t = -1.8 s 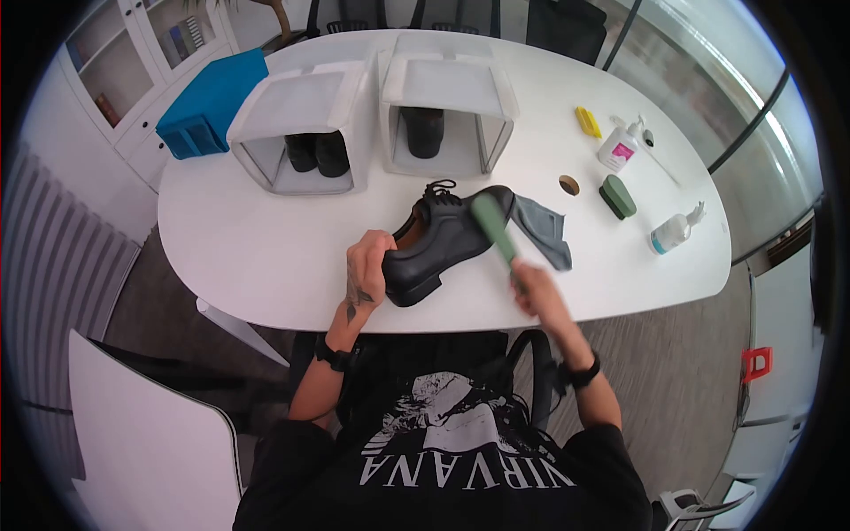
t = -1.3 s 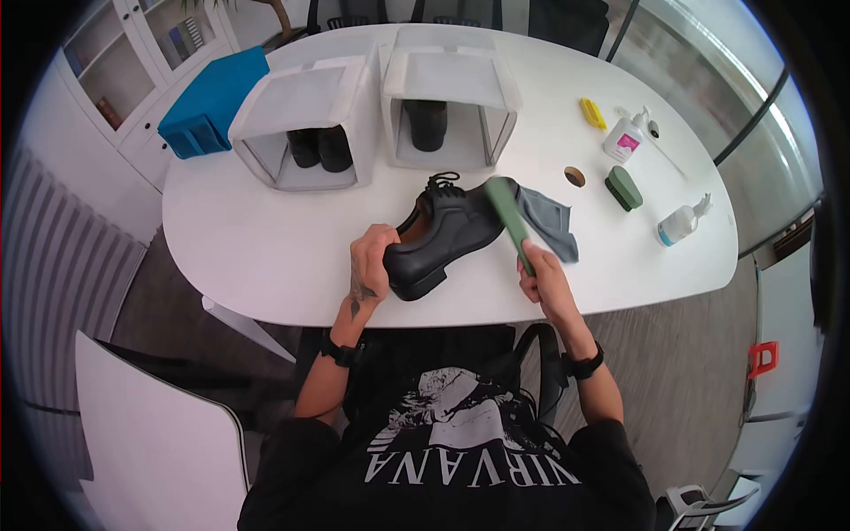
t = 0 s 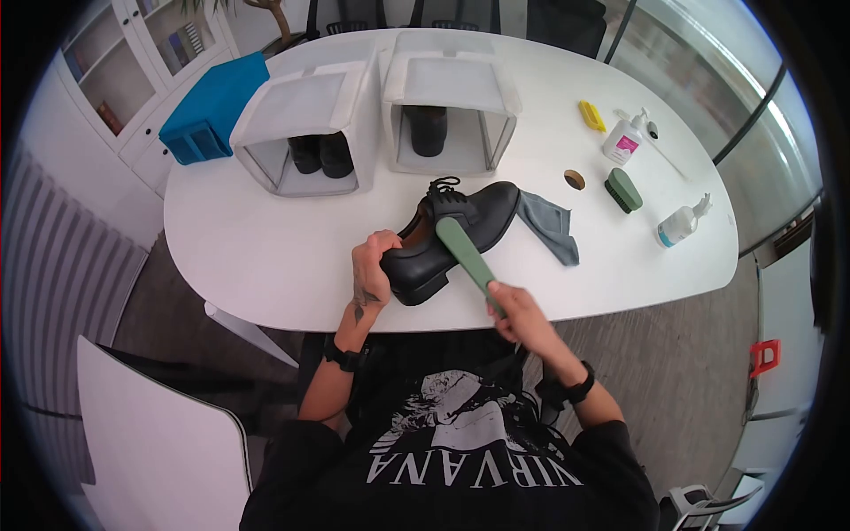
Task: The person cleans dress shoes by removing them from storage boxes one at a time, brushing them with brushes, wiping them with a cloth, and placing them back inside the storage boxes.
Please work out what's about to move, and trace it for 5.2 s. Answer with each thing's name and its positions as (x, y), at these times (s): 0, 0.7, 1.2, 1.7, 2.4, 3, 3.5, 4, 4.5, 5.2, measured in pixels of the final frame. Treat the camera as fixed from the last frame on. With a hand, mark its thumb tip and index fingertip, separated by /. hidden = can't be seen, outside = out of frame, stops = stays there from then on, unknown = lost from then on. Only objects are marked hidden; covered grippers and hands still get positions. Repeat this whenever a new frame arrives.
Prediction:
black leather lace-up dress shoe: (449, 238) (451, 237) (476, 246) (458, 272) (456, 273) (456, 273) (457, 275) (458, 265) (467, 253) (442, 256)
long-handled green brush: (471, 262) (550, 231) (540, 246) (536, 267) (617, 220) (603, 237) (596, 240) stops
gray-blue cleaning cloth: (550, 224) (550, 224) (550, 224) (550, 224) (550, 224) (550, 224) (538, 218) (559, 220) (435, 273) (482, 224)
left hand: (366, 234)/(392, 250) (379, 235)/(391, 254) (447, 298)/(427, 292) (463, 287)/(431, 275) (462, 278)/(433, 268) (464, 277)/(433, 267) (385, 299)/(389, 274) (417, 269)/(405, 270) (392, 254)/(395, 269) (362, 247)/(391, 264)
right hand: (493, 279)/(491, 310) (544, 246)/(535, 274) (544, 265)/(543, 296) (529, 290)/(530, 321) (582, 237)/(582, 239) (599, 256)/(608, 254) (556, 232)/(539, 215) (565, 229)/(569, 206) (459, 305)/(438, 276) (504, 243)/(488, 218)

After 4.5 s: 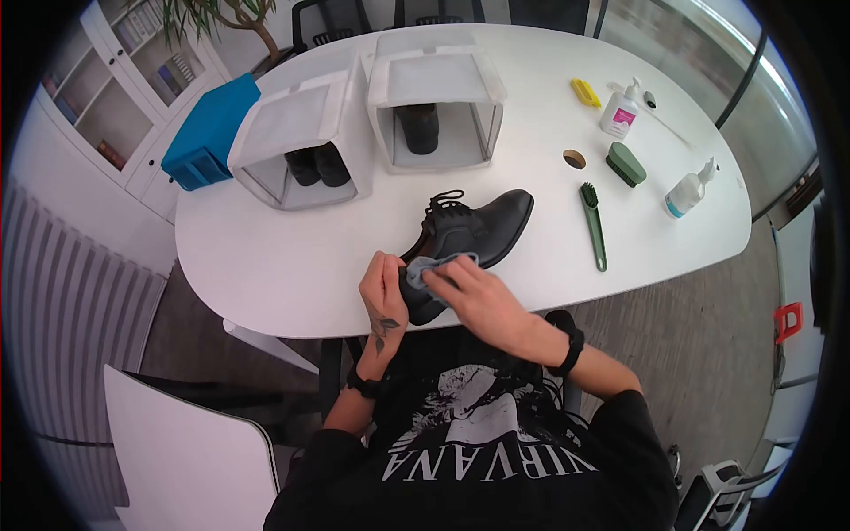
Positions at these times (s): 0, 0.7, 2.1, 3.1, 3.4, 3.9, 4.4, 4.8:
black leather lace-up dress shoe: (465, 246) (442, 251) (465, 265) (465, 264) (471, 265) (471, 267) (445, 251) (435, 243)
gray-blue cleaning cloth: (433, 268) (469, 216) (504, 235) (471, 246) (516, 229) (493, 263) (551, 238) (496, 240)
left hand: (390, 255)/(396, 269) (362, 250)/(394, 264) (388, 262)/(402, 284) (386, 262)/(399, 283) (393, 267)/(402, 289) (401, 270)/(409, 287) (410, 277)/(391, 283) (430, 249)/(405, 254)
right hand: (461, 298)/(437, 271) (502, 231)/(483, 208) (528, 267)/(508, 227) (503, 265)/(481, 245) (548, 249)/(522, 222) (521, 292)/(487, 271) (568, 250)/(552, 226) (494, 261)/(498, 242)

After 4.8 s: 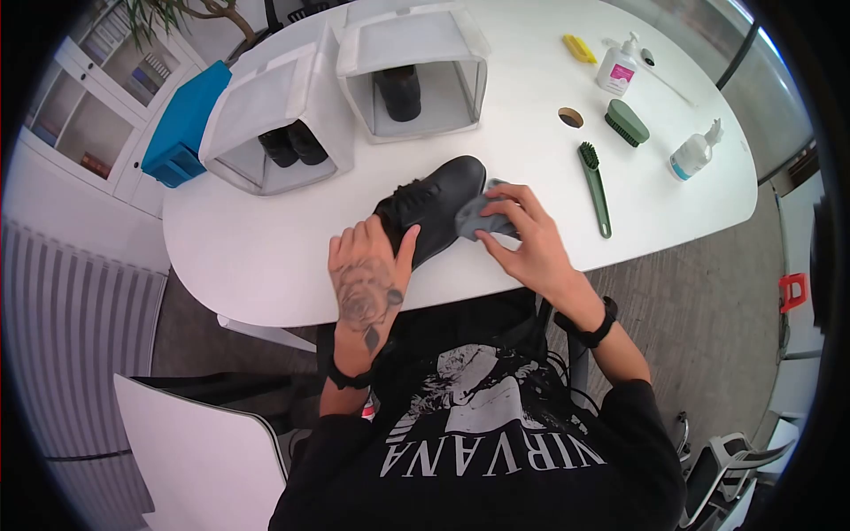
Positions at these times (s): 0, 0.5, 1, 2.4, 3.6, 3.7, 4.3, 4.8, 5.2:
black leather lace-up dress shoe: (418, 219) (422, 235) (426, 264) (412, 264) (392, 288) (388, 287) (394, 285) stops
gray-blue cleaning cloth: (483, 215) (504, 169) (510, 234) (447, 313) (388, 238) (386, 201) (389, 178) (407, 171) (408, 180)
left hand: (414, 226)/(387, 233) (407, 229)/(390, 241) (435, 236)/(406, 243) (412, 232)/(401, 240) (346, 237)/(371, 243) (344, 240)/(368, 246) (347, 232)/(360, 249) (358, 239)/(371, 263) (357, 237)/(371, 261)
right hand: (486, 234)/(489, 213) (517, 176)/(509, 165) (520, 257)/(509, 245) (465, 340)/(449, 333) (400, 242)/(389, 231) (399, 198)/(391, 191) (389, 178)/(380, 173) (407, 169)/(405, 162) (409, 176)/(402, 167)

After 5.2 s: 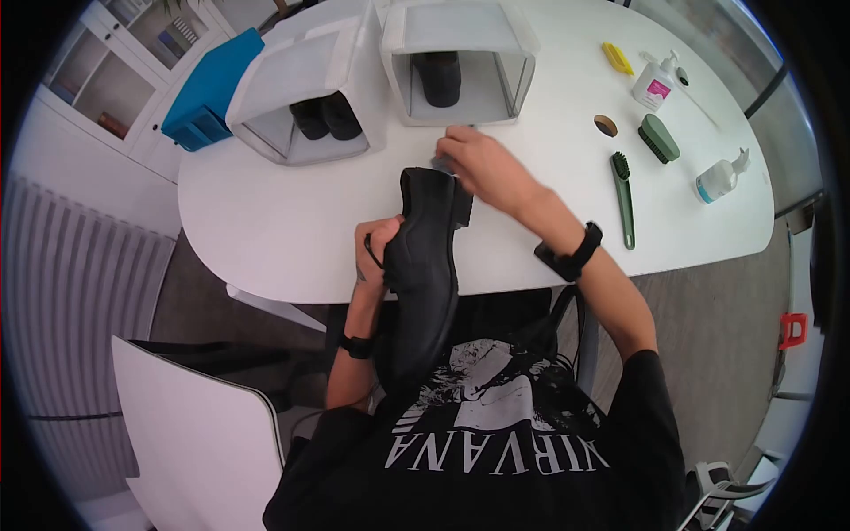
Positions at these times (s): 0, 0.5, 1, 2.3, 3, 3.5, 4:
long-handled green brush: (624, 199) (624, 199) (624, 199) (624, 199) (622, 199) (650, 175) (477, 233)
gray-blue cleaning cloth: (444, 166) (471, 155) (468, 193) (459, 176) (553, 179) stops
right hand: (448, 162)/(441, 152) (478, 157)/(472, 147) (477, 192)/(466, 180) (475, 184)/(461, 177) (619, 219)/(633, 219) (643, 212)/(635, 220) (499, 259)/(503, 252)

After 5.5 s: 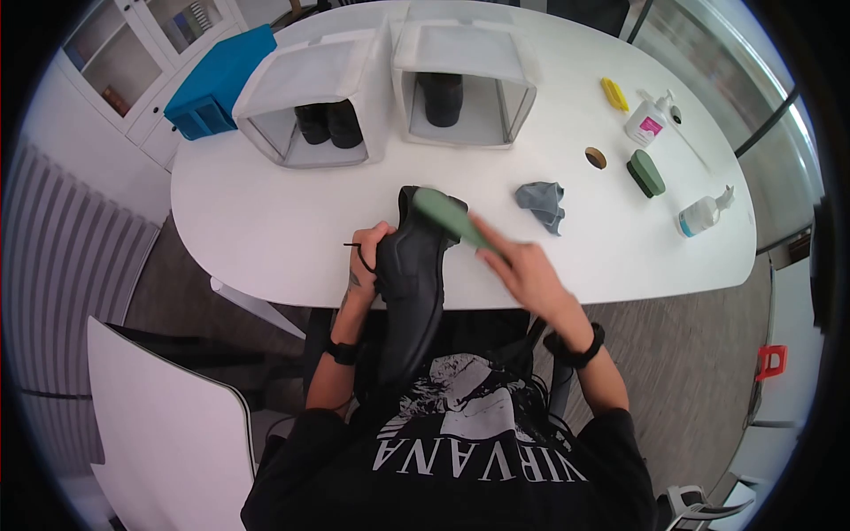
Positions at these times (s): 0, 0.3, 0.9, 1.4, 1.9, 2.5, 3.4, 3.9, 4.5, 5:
black leather lace-up dress shoe: (413, 280) (412, 280) (403, 277) (403, 277) (401, 277) (403, 277) (408, 224) (408, 232) (405, 232) (402, 223)
long-handled green brush: (460, 223) (469, 218) (451, 253) (472, 221) (442, 263) (430, 283) (488, 267) (485, 243) (457, 217) (455, 188)
left hand: (378, 221)/(399, 244) (377, 227)/(393, 237) (368, 212)/(378, 239) (366, 213)/(379, 239) (373, 211)/(373, 243) (380, 232)/(384, 226) (384, 224)/(365, 203) (419, 240)/(394, 256) (415, 236)/(396, 257) (407, 219)/(385, 241)
right hand: (483, 257)/(477, 210) (489, 252)/(483, 209) (477, 290)/(466, 244) (488, 264)/(484, 217) (470, 303)/(458, 253) (464, 315)/(449, 268) (504, 305)/(508, 261) (498, 273)/(512, 269) (472, 247)/(496, 252) (470, 220)/(468, 177)

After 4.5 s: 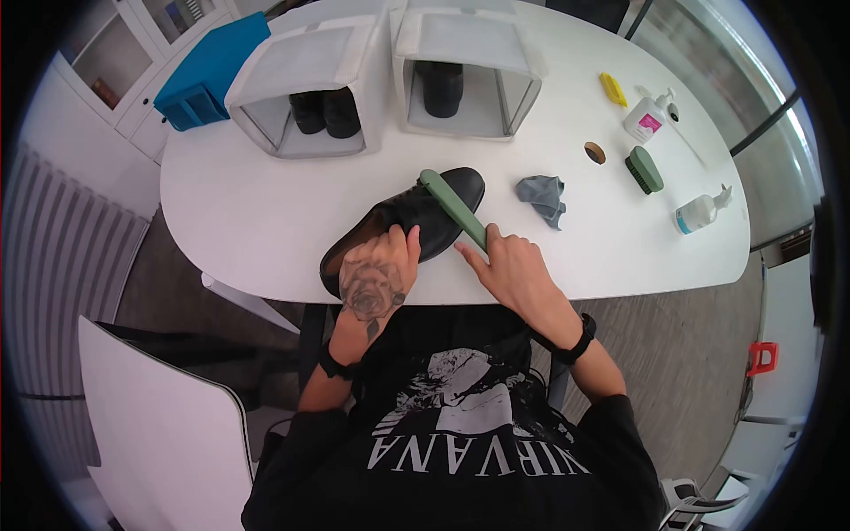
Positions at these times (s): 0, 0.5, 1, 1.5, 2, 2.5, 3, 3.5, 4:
black leather lace-up dress shoe: (405, 226) (402, 217) (415, 199) (414, 202) (413, 204) (416, 203) (411, 199) (407, 195) (442, 164)
long-handled green brush: (460, 211) (458, 182) (477, 189) (485, 184) (485, 183) (485, 189) (481, 197) (485, 200) (487, 135)
left hand: (415, 229)/(396, 252) (407, 212)/(385, 235) (419, 201)/(395, 217) (432, 142)/(403, 163) (443, 176)/(418, 163) (446, 178)/(420, 164) (375, 202)/(364, 186) (387, 173)/(382, 160) (463, 109)/(451, 104)
right hand: (473, 242)/(498, 246) (471, 214)/(471, 170) (487, 225)/(483, 186) (495, 217)/(494, 177) (496, 219)/(497, 180) (499, 223)/(495, 187) (499, 236)/(493, 195) (499, 236)/(496, 193) (494, 155)/(492, 123)

